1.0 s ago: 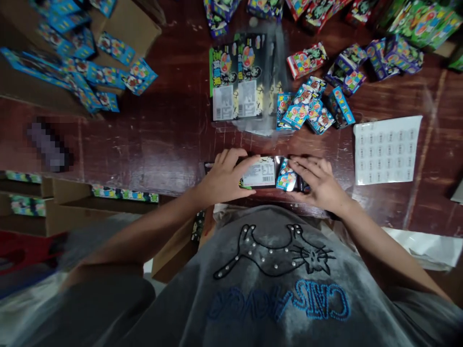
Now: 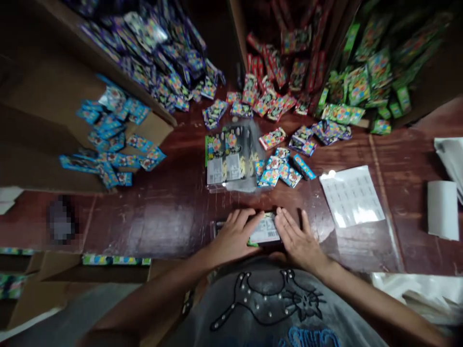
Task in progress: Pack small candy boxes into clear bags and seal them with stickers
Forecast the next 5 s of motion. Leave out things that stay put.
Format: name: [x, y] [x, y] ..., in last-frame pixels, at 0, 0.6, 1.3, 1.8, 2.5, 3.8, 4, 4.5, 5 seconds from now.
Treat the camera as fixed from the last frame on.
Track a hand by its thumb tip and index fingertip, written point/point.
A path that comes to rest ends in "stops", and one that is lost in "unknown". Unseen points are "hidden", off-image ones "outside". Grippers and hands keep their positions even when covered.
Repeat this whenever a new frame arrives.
clear bag with printed card: [250, 228] [251, 232] [251, 232] [251, 232] [245, 235] [265, 230] [284, 238] [296, 229] [295, 225]
red candy box: hidden [271, 100] [301, 225] [296, 230] [283, 226] hidden hidden hidden hidden
green candy box: [336, 113] [358, 96] [323, 227] [311, 227] [296, 231] [288, 209] [298, 200] [298, 197] hidden
left hand: [260, 251]/[265, 215] [278, 117]/[275, 100] [302, 238]/[301, 196] [288, 238]/[302, 215] [256, 242]/[264, 211] [277, 236]/[269, 199] [283, 218]/[276, 190] [286, 213]/[284, 191] [278, 204]/[278, 200]
right hand: [270, 256]/[277, 217] [335, 117]/[338, 105] [317, 244]/[318, 202] [303, 242]/[309, 196] [286, 243]/[288, 209] [294, 240]/[294, 206] [302, 218]/[303, 201] [308, 207]/[303, 201] [301, 215]/[303, 206]

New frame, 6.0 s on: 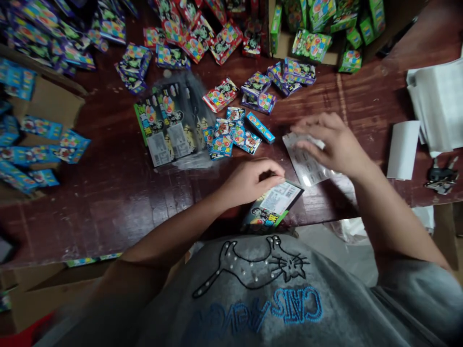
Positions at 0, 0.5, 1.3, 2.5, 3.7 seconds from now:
clear bag with printed card: [273, 205] [280, 203] [270, 206] [232, 192] [207, 242]
white sticker sheet: [310, 159] [320, 160] [306, 156] stops
left hand: [282, 179]/[281, 180] [294, 172]/[294, 175] [277, 180]/[278, 177] [245, 209]/[223, 162] [214, 203]/[215, 202]
right hand: [294, 150]/[286, 142] [300, 145]/[299, 148] [284, 182]/[291, 174] [264, 204]/[279, 165] [228, 201]/[240, 146]

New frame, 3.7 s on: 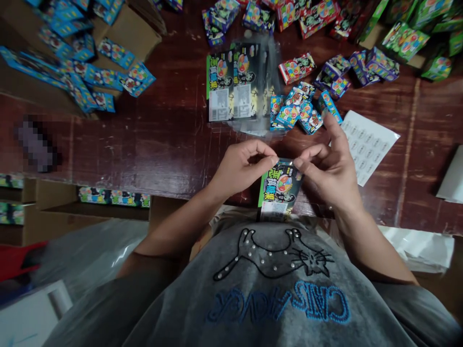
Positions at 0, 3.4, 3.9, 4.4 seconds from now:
clear bag with printed card: [279, 189] [128, 143] stops
clear bag with printed card: [219, 85] [230, 164] [220, 156] [222, 154]
blue candy box: [137, 79] [137, 79] [131, 73] [171, 75]
purple candy box: hidden [203, 4] [203, 4] outside
left hand: [277, 161]/[274, 162] [220, 155]/[224, 151] [143, 70]/[124, 68] [178, 95]/[140, 30]
right hand: [295, 162]/[327, 110] [227, 150]/[238, 151] [203, 113]/[223, 105] [208, 7]/outside

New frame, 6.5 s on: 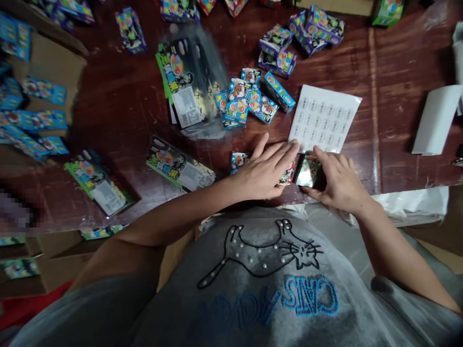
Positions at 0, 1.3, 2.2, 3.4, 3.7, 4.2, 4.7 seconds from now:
clear bag with printed card: [181, 165] [188, 177] [199, 189] [212, 182] [213, 182] [216, 184] [217, 181]
blue candy box: [239, 162] [239, 162] [234, 184] [245, 176] hidden hidden hidden
purple candy box: hidden [257, 179] [244, 186] [252, 173] [245, 179] [246, 183] [250, 179]
red candy box: [287, 172] hidden [270, 168] hidden hidden hidden [263, 176]
left hand: [284, 181]/[301, 146] [200, 191]/[201, 154] [217, 205]/[206, 169] [231, 198]/[218, 163] [231, 198]/[220, 163] [231, 200]/[223, 163] [233, 199]/[227, 162]
right hand: [304, 188]/[312, 147] [246, 198]/[251, 149] [235, 207]/[232, 172] [247, 196]/[240, 168] [249, 200]/[239, 168] [252, 197]/[238, 165] [275, 188]/[256, 166]

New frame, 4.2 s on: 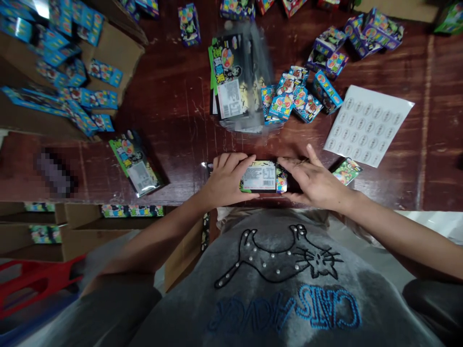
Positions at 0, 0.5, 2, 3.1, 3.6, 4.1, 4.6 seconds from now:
clear bag with printed card: [246, 176] [247, 174] [253, 176] [261, 176] [256, 177] [258, 177] [267, 174]
green candy box: [346, 172] hidden [299, 174] [258, 144] hidden hidden hidden
left hand: [255, 195]/[254, 157] [257, 195]/[258, 156] [267, 195]/[268, 156] [258, 162]/[257, 139] [247, 152]/[247, 148] [254, 145]/[253, 146] [261, 151]/[258, 148]
right hand: [282, 194]/[275, 159] [306, 188]/[289, 163] [302, 188]/[294, 158] [274, 154]/[263, 143] [270, 155]/[268, 146] [268, 151]/[271, 150] [292, 154]/[285, 148]

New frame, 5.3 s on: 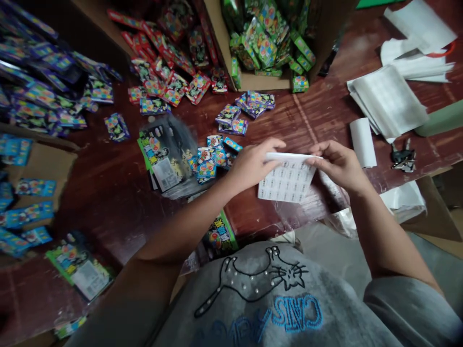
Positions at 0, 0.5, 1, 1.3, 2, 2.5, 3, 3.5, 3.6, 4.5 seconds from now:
clear bag with printed card: [218, 231] [218, 231] [218, 231] [218, 231] [218, 231] [208, 227] [185, 262] [184, 265] [184, 266] [189, 255]
white sticker sheet: [288, 177] [291, 180] [292, 176] [292, 175] [283, 185] [260, 203] stops
left hand: [279, 164]/[285, 147] [278, 163]/[275, 159] [282, 163]/[276, 163] [281, 162]/[275, 163] [274, 167]/[271, 171] [198, 206]/[196, 193] [189, 228]/[190, 221] [186, 238]/[184, 229] [189, 240]/[184, 227] [199, 243]/[178, 223]
right hand: [304, 163]/[309, 152] [305, 162]/[308, 165] [306, 167]/[304, 156] [307, 163]/[304, 155] [312, 160]/[311, 144] [243, 190]/[238, 185] [185, 231]/[162, 187] [190, 236]/[166, 208] [187, 238]/[162, 209] [207, 225]/[207, 185]

